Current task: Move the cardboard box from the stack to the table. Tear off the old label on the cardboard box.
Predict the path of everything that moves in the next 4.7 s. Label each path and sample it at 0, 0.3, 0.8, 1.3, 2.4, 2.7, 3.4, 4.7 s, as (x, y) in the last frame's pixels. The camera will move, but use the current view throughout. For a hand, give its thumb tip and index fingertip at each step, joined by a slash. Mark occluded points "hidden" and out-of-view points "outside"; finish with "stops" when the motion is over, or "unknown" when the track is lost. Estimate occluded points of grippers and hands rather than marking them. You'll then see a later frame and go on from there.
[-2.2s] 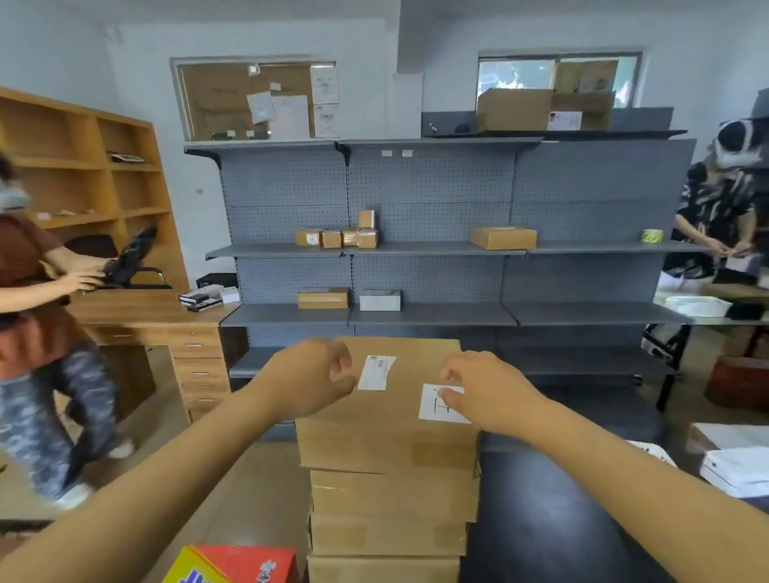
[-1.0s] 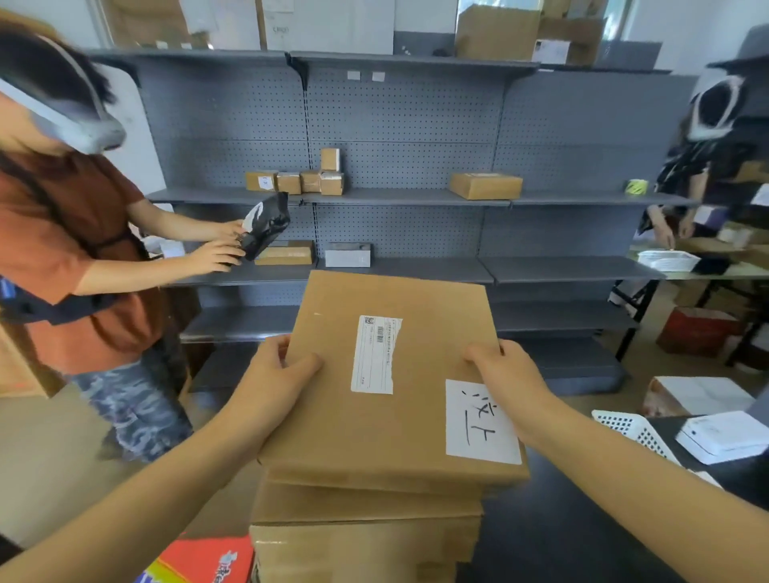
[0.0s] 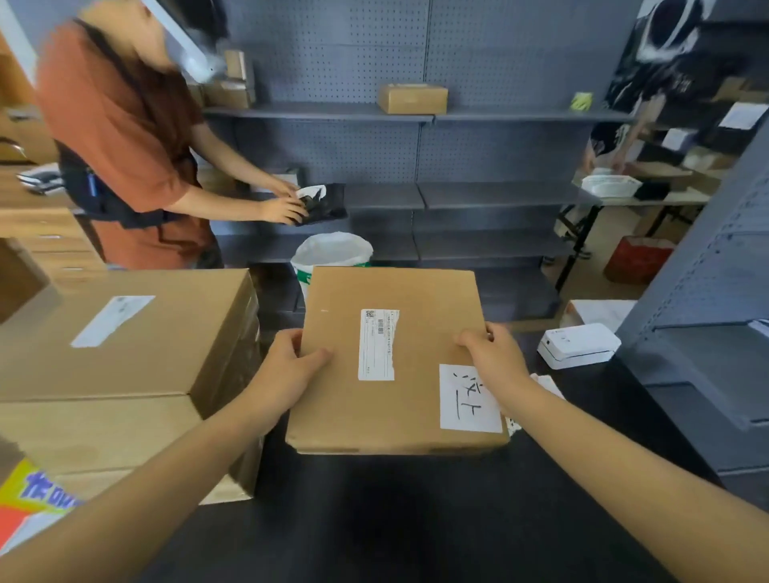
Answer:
cardboard box with handwritten note: (394, 358) (390, 401) (385, 442) (388, 452) (391, 443) stops
narrow torn shipping label: (377, 345) (374, 394) (372, 436) (376, 448) (376, 448) (377, 446) (375, 445) (465, 392)
left hand: (330, 344)/(312, 329) (335, 394)/(318, 383) (339, 438)/(319, 432) (344, 450)/(320, 442) (345, 432)/(327, 433) (345, 432)/(327, 433) (345, 433)/(327, 433) (349, 433)/(322, 413)
right hand: (460, 332)/(468, 325) (439, 383)/(441, 379) (427, 422)/(436, 419) (427, 431)/(429, 408) (388, 413)/(390, 418) (392, 415)/(390, 418) (384, 416)/(382, 422) (474, 385)/(470, 386)

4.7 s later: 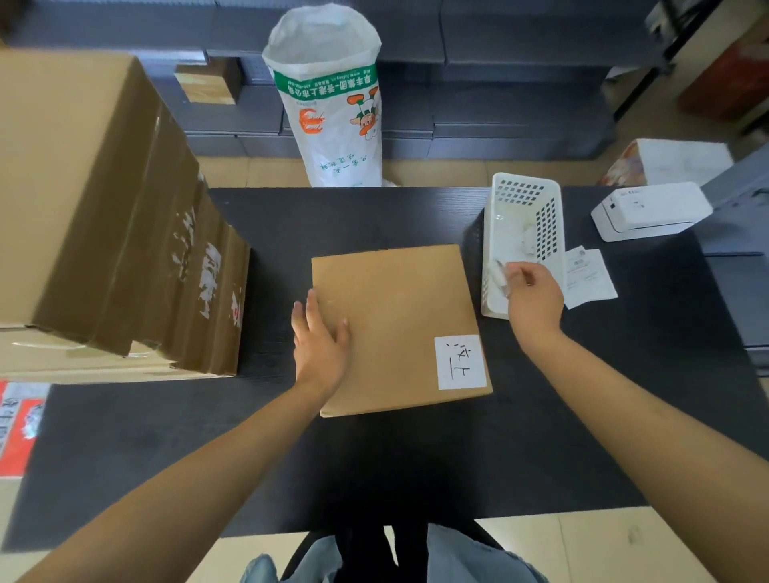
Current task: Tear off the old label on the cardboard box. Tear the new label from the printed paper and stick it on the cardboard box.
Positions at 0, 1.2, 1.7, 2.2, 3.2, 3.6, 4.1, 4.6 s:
printed label paper strip: (589, 278) (589, 278) (589, 278) (589, 278) (589, 278) (599, 271) (627, 275) (624, 282)
left hand: (343, 316)/(307, 289) (347, 314)/(335, 272) (438, 289)/(436, 264) (600, 286)/(586, 263) (596, 296)/(585, 258) (598, 277)/(592, 276) (645, 263)/(629, 267) (687, 311)/(664, 310)
right hand: (515, 267)/(507, 267) (491, 278)/(482, 278) (551, 301)/(539, 296) (667, 300)/(650, 293) (624, 281)/(613, 277) (632, 276)/(624, 273) (633, 259)/(617, 284) (646, 253)/(616, 273)

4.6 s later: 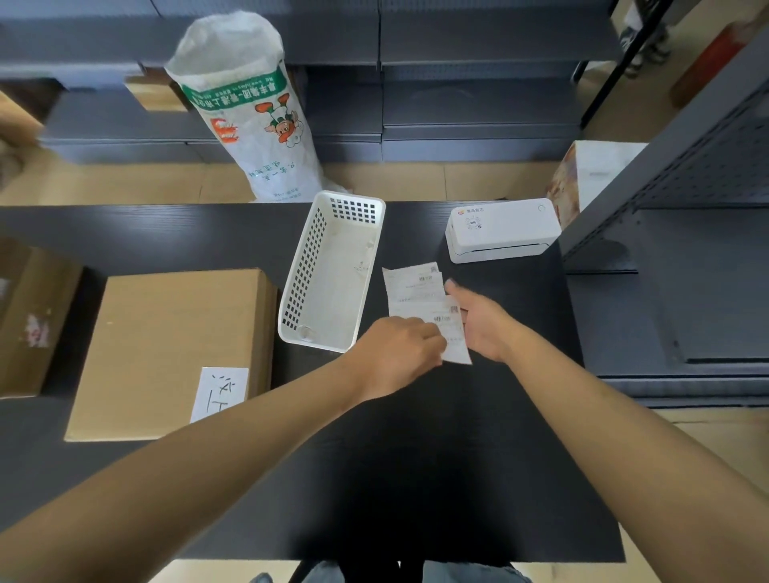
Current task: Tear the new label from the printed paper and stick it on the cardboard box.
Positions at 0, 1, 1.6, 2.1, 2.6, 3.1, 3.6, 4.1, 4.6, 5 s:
square white shipping label: hidden hidden (407, 403) (356, 438) (311, 399) (178, 364) (175, 352) stops
printed label paper strip: (428, 313) (424, 328) (437, 328) stops
left hand: (442, 354)/(433, 350) (451, 361)/(447, 353) (417, 414)/(414, 403) (437, 380)/(406, 387) (357, 333)/(347, 347) (158, 344)/(167, 290) (148, 336)/(146, 306) (143, 342)/(139, 310) (134, 364)/(138, 323) (103, 351)/(85, 318)
right hand: (448, 281)/(428, 301) (444, 343)/(433, 344) (462, 341)/(459, 356) (466, 336)/(477, 331) (327, 371)/(345, 352) (198, 346)/(205, 345) (184, 336)/(188, 336) (189, 335)/(202, 330) (179, 366)/(188, 318) (220, 334)/(249, 316)

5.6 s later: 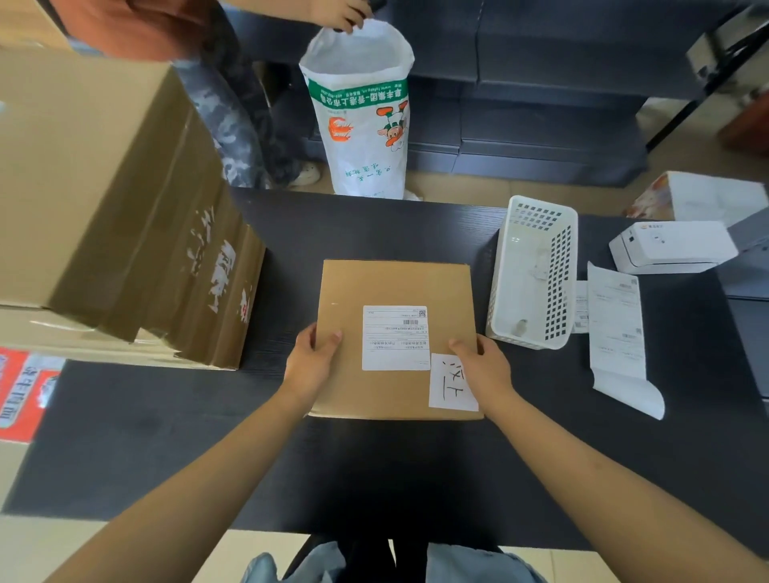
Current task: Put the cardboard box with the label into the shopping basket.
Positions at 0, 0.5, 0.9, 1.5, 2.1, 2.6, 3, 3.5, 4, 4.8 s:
cardboard box with handwritten note: (396, 339) (430, 236) (714, 284) outside outside outside outside outside outside outside
square white shipping label: (395, 338) (437, 226) (745, 276) outside outside outside outside outside outside outside
left hand: (337, 327)/(320, 322) (355, 201)/(338, 200) (656, 202)/(625, 212) outside outside outside outside outside outside outside
right hand: (454, 336)/(462, 335) (517, 234)/(517, 248) outside outside outside outside outside outside outside outside

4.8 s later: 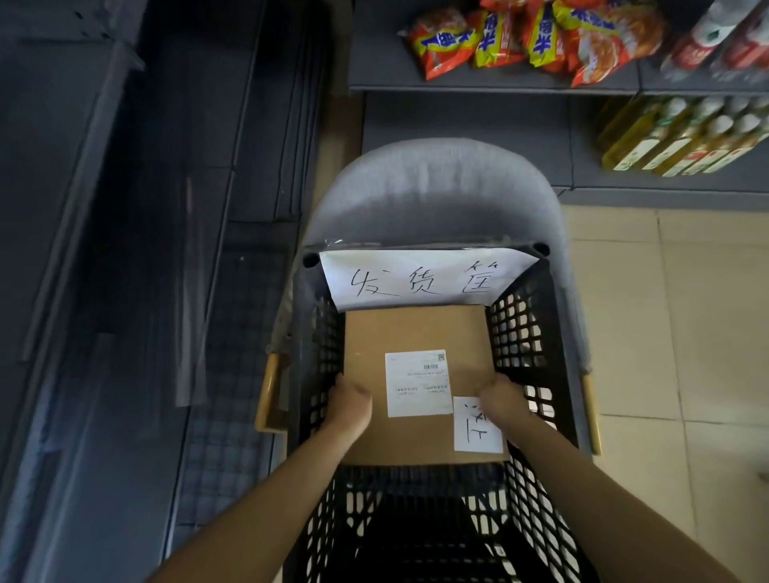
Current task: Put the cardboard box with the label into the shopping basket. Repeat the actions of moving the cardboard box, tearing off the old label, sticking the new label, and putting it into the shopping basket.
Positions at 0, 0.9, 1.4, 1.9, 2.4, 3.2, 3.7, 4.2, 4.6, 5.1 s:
cardboard box with handwritten note: (421, 383) (424, 356) (423, 356) (423, 356) (423, 356) hidden hidden hidden hidden hidden
square white shipping label: (418, 383) (423, 358) (423, 360) (423, 360) (423, 360) hidden hidden hidden hidden hidden
left hand: (361, 384)/(357, 377) (376, 363)/(365, 343) (386, 358)/(374, 333) (347, 303)/(334, 241) unknown
right hand: (485, 385)/(489, 386) (465, 376)/(493, 349) (486, 369)/(487, 361) (663, 325)/(617, 246) unknown

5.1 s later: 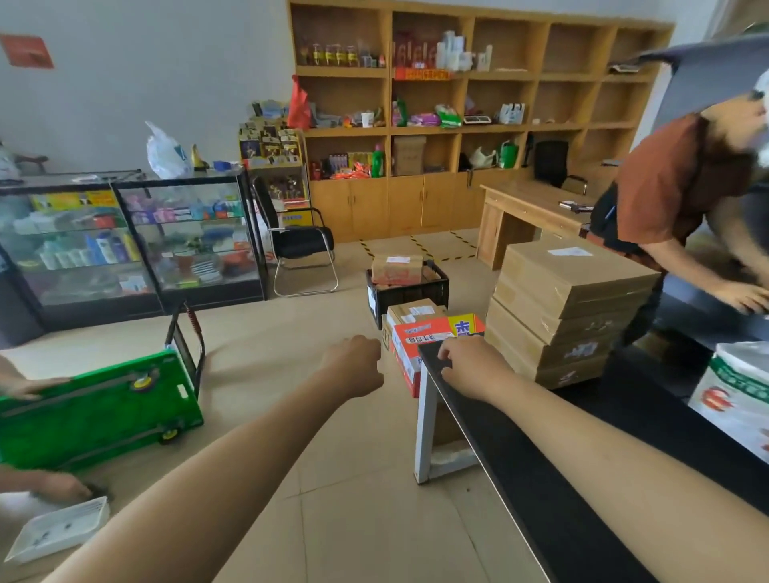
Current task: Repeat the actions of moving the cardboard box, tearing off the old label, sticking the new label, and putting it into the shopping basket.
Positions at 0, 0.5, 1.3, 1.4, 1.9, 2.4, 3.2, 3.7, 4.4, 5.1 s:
plain cardboard box with torn label: (577, 272) (577, 272) (577, 272) (577, 272) (570, 273) (574, 277) (669, 303) (721, 388) (652, 457) (650, 472)
left hand: (383, 368)/(377, 350) (403, 282)/(400, 273) (540, 234)/(544, 231) (553, 232)/(555, 231) (555, 240)/(550, 240) (557, 247)/(552, 250) (645, 258)/(639, 258) (686, 335)/(675, 330) (622, 404)/(614, 393) (624, 417)/(614, 405)
right hand: (444, 365)/(439, 356) (445, 285)/(443, 281) (573, 254)/(569, 251) (591, 255)/(586, 252) (614, 269)/(636, 282) (614, 272)/(621, 284) (731, 308)/(731, 327) outside (716, 477)/(714, 495) (686, 451)/(694, 448)

